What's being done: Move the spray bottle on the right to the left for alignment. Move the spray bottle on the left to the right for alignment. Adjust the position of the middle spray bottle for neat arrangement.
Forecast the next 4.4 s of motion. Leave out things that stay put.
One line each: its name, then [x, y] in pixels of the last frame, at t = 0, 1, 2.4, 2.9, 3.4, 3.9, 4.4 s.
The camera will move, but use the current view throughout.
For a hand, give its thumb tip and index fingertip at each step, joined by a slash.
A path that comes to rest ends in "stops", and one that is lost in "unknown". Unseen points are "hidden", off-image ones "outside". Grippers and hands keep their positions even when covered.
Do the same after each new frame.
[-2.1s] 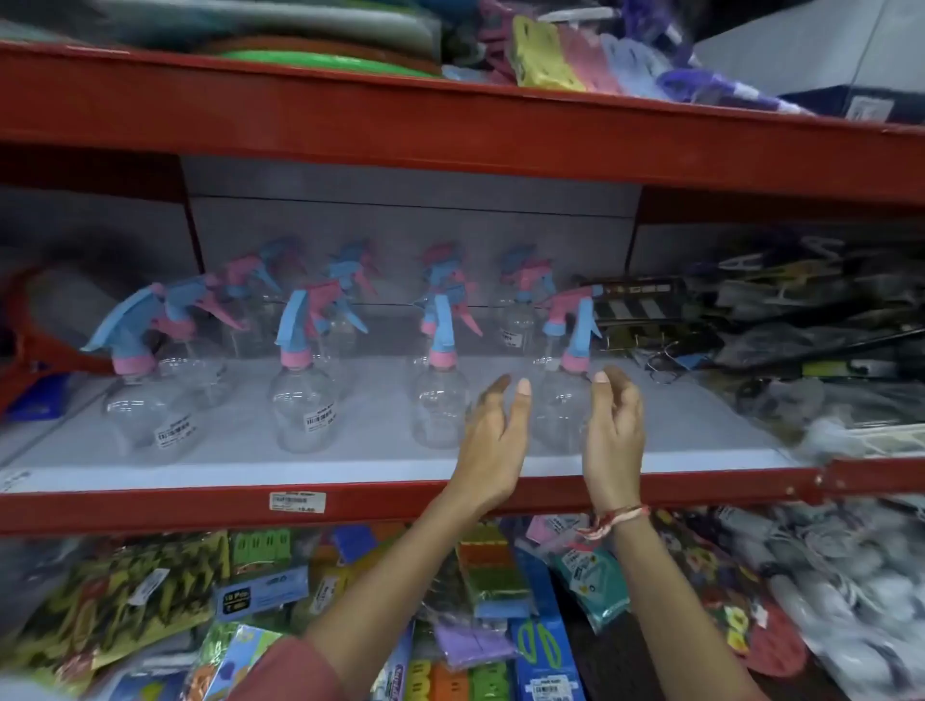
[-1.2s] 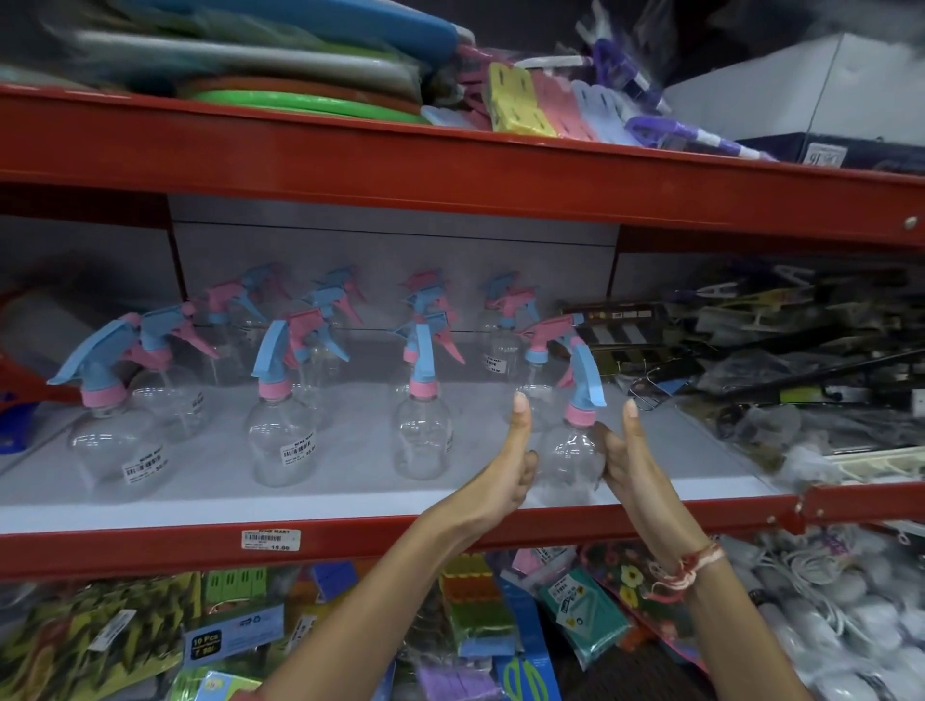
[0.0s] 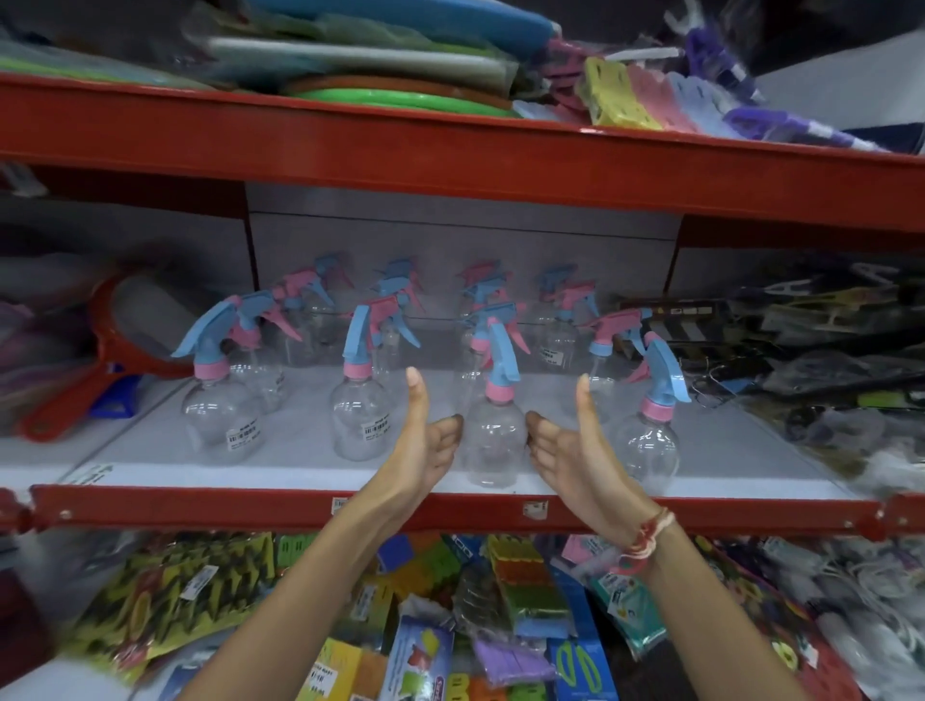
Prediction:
clear spray bottle with blue and pink sprayer: [215, 384] [215, 384] [215, 384] [206, 397] [207, 405] [186, 408] [182, 408]
left hand: [413, 376]/[459, 417] [270, 386]/[322, 393] [90, 383]/[163, 380] [50, 377]/[165, 405] [8, 407]/[135, 424] [51, 355]/[179, 417] [38, 368]/[141, 403]
right hand: [580, 380]/[528, 412] [402, 406]/[375, 402] [254, 390]/[245, 386] [217, 382]/[236, 390] [223, 365]/[247, 369] [198, 379]/[227, 382] [195, 385]/[226, 390]

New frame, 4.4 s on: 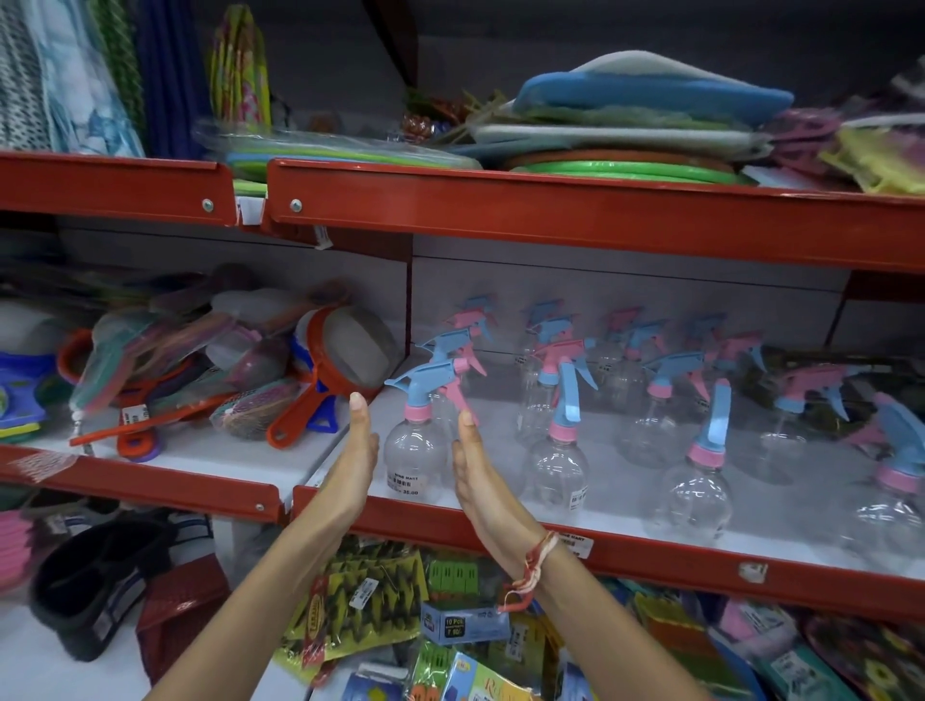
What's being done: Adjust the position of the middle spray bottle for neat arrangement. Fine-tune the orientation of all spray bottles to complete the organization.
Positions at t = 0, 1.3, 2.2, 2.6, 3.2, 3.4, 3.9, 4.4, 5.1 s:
clear spray bottle with blue and pink sprayer: [889, 493] [889, 493] [889, 493] [889, 493] [889, 493] [889, 493] [889, 493] [889, 493] [912, 501]
left hand: [358, 389]/[379, 421] [504, 400]/[519, 434] [575, 443]/[610, 459] [687, 434]/[711, 501] [659, 421]/[647, 461] [678, 420]/[646, 452] [788, 471]/[822, 498] [903, 458]/[822, 496] [908, 452]/[845, 469]
right hand: [462, 412]/[451, 417] [625, 439]/[589, 444] [841, 456]/[762, 462] [771, 435]/[703, 443] [811, 455]/[727, 471] [813, 458]/[729, 467] outside outside/[884, 479] outside

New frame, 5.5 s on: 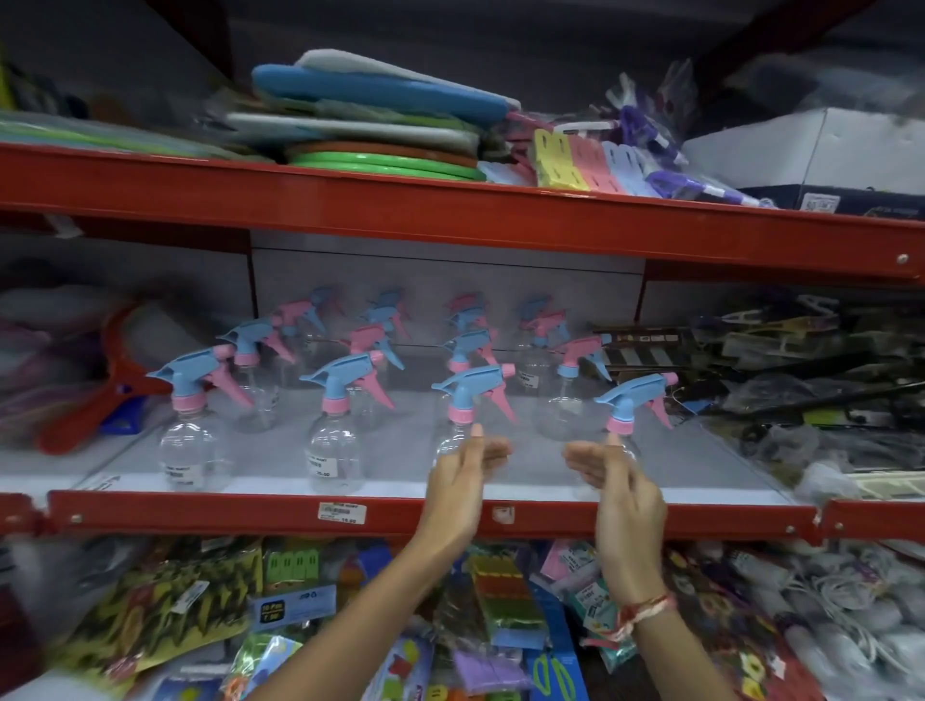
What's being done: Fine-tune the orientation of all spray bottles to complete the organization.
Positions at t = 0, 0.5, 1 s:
left hand: [477, 428]/[512, 447] [235, 405]/[271, 407] [218, 419]/[273, 427]
right hand: [616, 439]/[569, 451] [353, 406]/[370, 414] [362, 419]/[366, 438]

